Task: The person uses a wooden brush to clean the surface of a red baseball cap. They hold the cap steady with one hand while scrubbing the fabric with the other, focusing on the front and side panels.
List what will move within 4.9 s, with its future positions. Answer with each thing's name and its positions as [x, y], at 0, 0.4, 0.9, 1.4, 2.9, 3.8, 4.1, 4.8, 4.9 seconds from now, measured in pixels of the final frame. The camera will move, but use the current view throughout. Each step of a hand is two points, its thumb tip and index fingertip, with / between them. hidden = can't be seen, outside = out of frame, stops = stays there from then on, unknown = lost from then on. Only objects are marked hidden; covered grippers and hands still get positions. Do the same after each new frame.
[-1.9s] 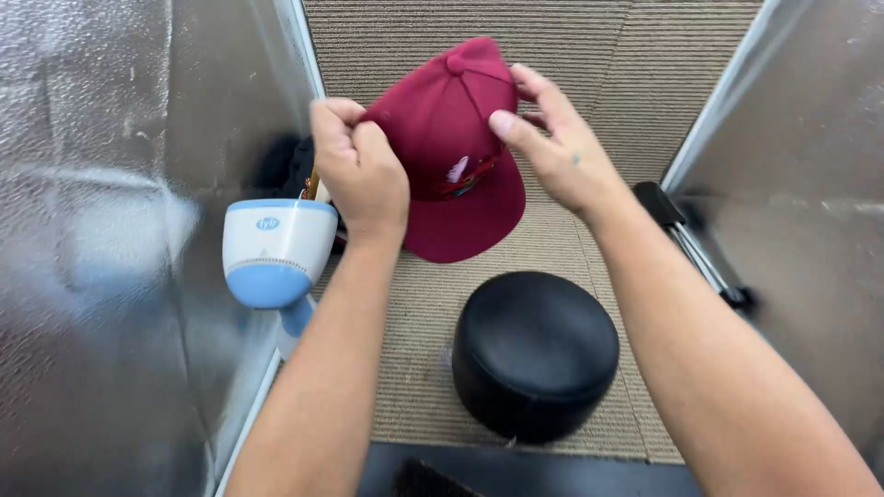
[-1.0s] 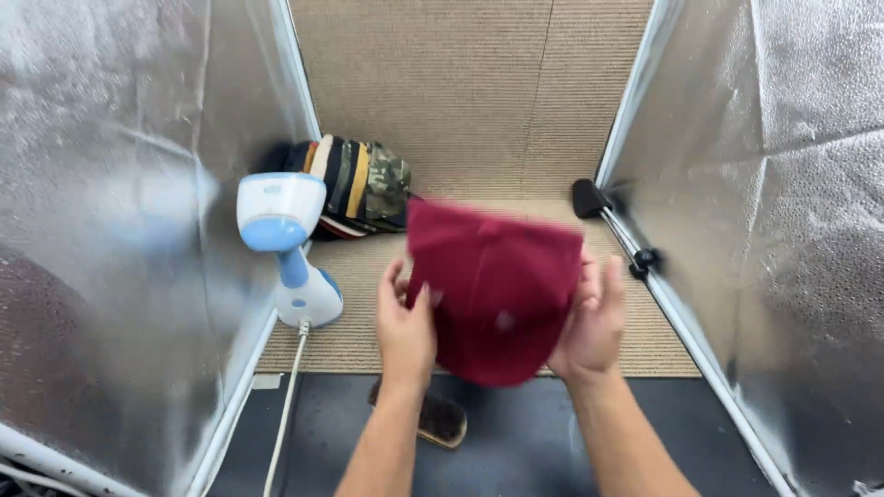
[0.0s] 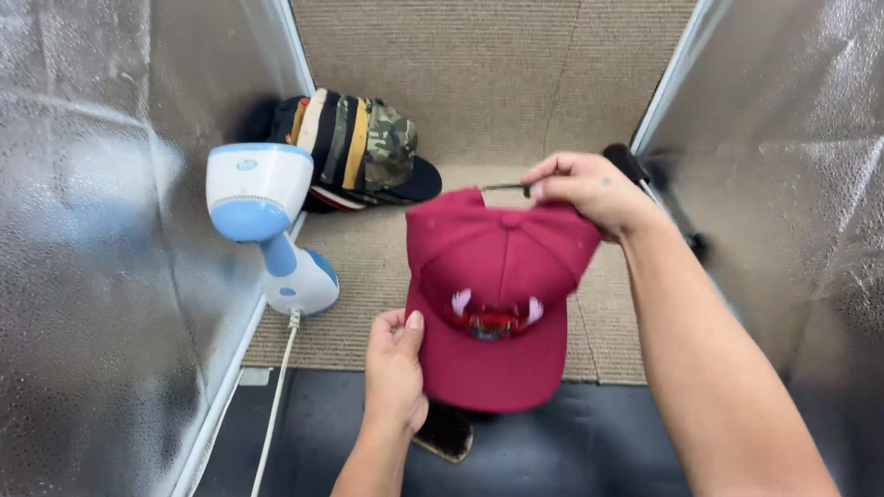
red baseball cap: [495, 297] [505, 287] [502, 296] [498, 307] [502, 326] [496, 314] [500, 310] [494, 321] [494, 321]
left hand: [413, 314]/[413, 318] [435, 305]/[423, 280] [439, 321]/[431, 290] [433, 330]/[427, 301] [436, 348]/[428, 322] [432, 325]/[416, 312] [475, 263]/[438, 226] [431, 340]/[415, 304] [430, 338]/[422, 307]
right hand: [535, 195]/[524, 184] [534, 198]/[524, 203] [517, 206]/[512, 211] [568, 254]/[556, 249] [510, 227]/[502, 237] [575, 288]/[566, 273] [544, 235]/[535, 229] [566, 307]/[563, 283] [559, 299]/[558, 281]

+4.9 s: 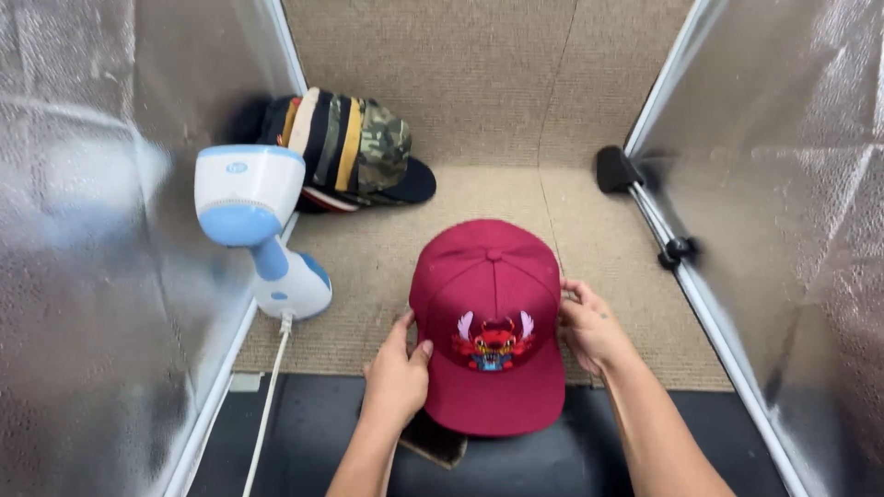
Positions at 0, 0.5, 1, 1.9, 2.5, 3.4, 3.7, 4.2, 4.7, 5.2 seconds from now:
red baseball cap: [489, 327] [490, 319] [490, 319] [491, 338] [491, 344] [491, 348] [492, 390] [488, 402] [502, 415] [490, 416]
wooden bristle brush: [430, 439] [418, 425] [391, 476] [497, 250] [438, 292] [553, 238] [568, 294] [584, 360] [540, 291] [605, 372]
left hand: [425, 344]/[416, 312] [389, 437]/[404, 399] outside/[372, 483] [461, 394]/[459, 378] [460, 399]/[442, 375] [462, 411]/[449, 395] [459, 465]/[442, 438] [453, 475]/[440, 449] [459, 492]/[444, 465] outside/[388, 460]
right hand: [553, 304]/[552, 286] [572, 301]/[578, 277] [461, 495]/[477, 393] [503, 286]/[508, 235] [455, 323]/[437, 285] [564, 227]/[556, 207] [569, 288]/[559, 283] [567, 331]/[568, 351] [541, 278]/[545, 302] [620, 364]/[604, 340]

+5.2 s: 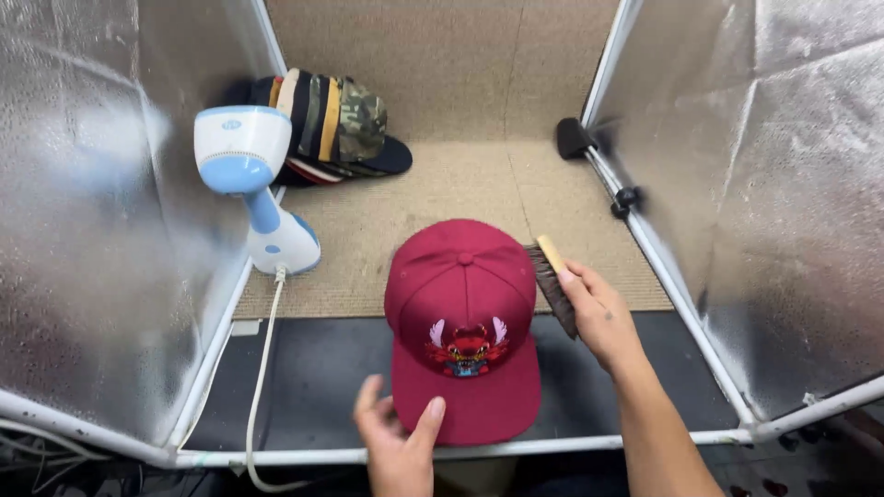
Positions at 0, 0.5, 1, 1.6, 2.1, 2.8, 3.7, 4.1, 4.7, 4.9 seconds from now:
wooden bristle brush: [555, 284] [520, 267] [464, 217] [546, 302] [531, 259] [456, 240] [461, 276] [375, 282] [385, 268] [376, 294]
left hand: [437, 405]/[377, 380] [494, 349]/[482, 320] [498, 337]/[470, 307] [504, 338]/[469, 296] [498, 341]/[465, 297] [502, 333]/[468, 295] [458, 339]/[473, 259] [393, 295]/[358, 255] [390, 280]/[377, 255] [370, 294]/[358, 278]
right hand: [566, 274]/[556, 264] [537, 280]/[531, 242] [466, 209]/[453, 201] [553, 290]/[541, 284] [503, 233]/[514, 254] [468, 249]/[462, 221] [478, 347]/[478, 288] [477, 311]/[522, 243] [471, 316]/[507, 254] [479, 313]/[512, 254]

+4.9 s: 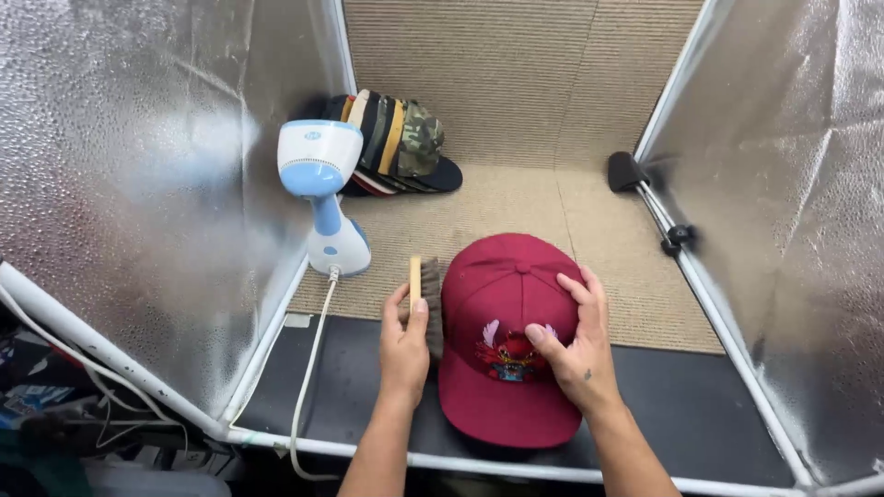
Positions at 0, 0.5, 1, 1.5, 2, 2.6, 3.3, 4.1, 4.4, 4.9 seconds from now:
wooden bristle brush: [423, 304] [429, 315] [504, 273] [481, 237] [512, 234] [439, 270] [437, 267] [491, 245] [422, 300] [434, 288]
left hand: [419, 303]/[407, 287] [430, 324]/[423, 310] [502, 305]/[509, 276] [484, 232]/[469, 248] [506, 227]/[510, 226] [465, 244]/[458, 247] [462, 252]/[450, 261] [491, 263]/[486, 242] [420, 305]/[416, 296] [429, 304]/[417, 280]

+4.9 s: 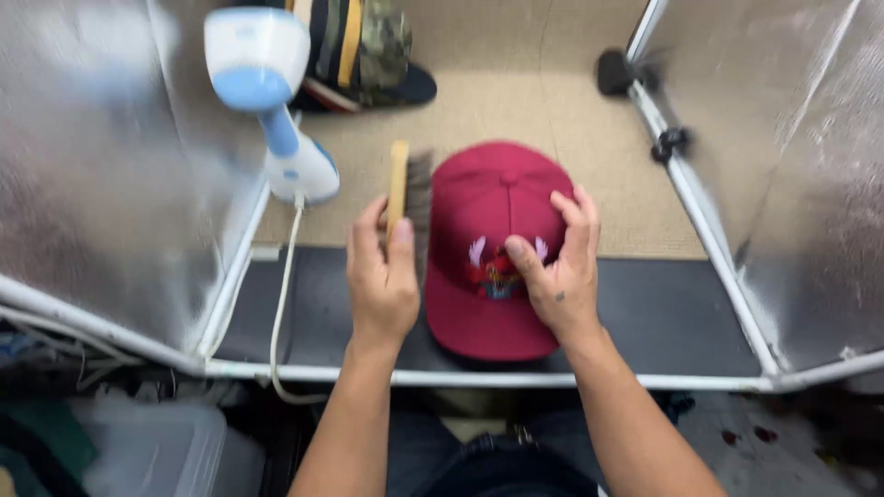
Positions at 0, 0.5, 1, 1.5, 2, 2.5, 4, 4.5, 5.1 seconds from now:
wooden bristle brush: [406, 204] [451, 198] [469, 195] [480, 236] [418, 211] [480, 134] [476, 116] [484, 109] [487, 114]
left hand: [401, 223]/[386, 197] [447, 228]/[427, 190] [468, 230]/[448, 191] [485, 273]/[462, 235] [414, 224]/[403, 208] [493, 158]/[470, 140] [464, 115]/[469, 109] [473, 115]/[470, 97] [481, 131]/[471, 112]
right hand: [509, 242]/[555, 199] [508, 244]/[554, 197] [509, 246]/[554, 197] [532, 240]/[557, 194] [525, 228]/[553, 198] [520, 223]/[550, 198] [531, 236]/[557, 192] stops

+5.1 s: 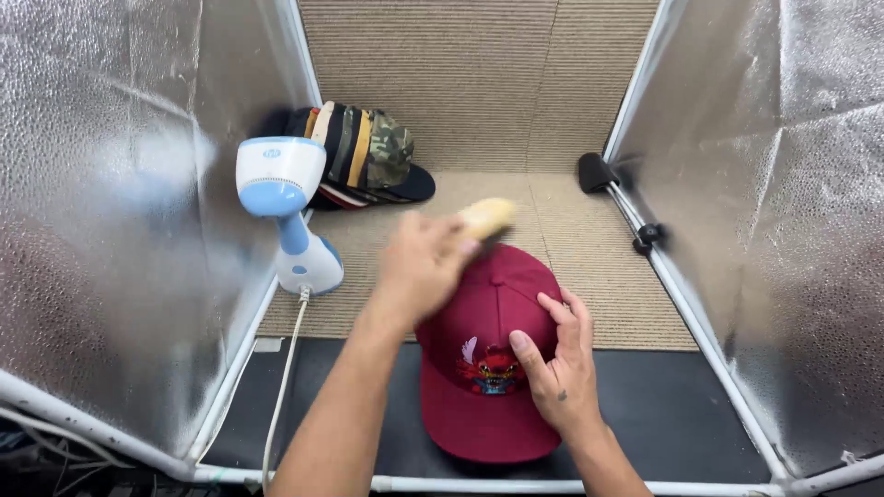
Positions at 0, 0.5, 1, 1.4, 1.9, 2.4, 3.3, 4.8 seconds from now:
wooden bristle brush: [477, 228] [416, 277] [409, 313] [506, 329] [497, 242] [482, 247] [567, 308] [534, 248]
left hand: [471, 243]/[462, 225] [406, 291]/[393, 268] [406, 329]/[402, 311] [506, 356]/[506, 324] [521, 373]/[501, 333] [524, 368]/[503, 330] [475, 273]/[472, 250] [463, 266]/[458, 246]
right hand: [519, 338]/[541, 296] [517, 336]/[544, 297] [517, 338]/[542, 297] [521, 359]/[497, 290] [502, 237]/[494, 228] [485, 241]/[488, 238] [588, 306]/[584, 279] [541, 232]/[536, 234]

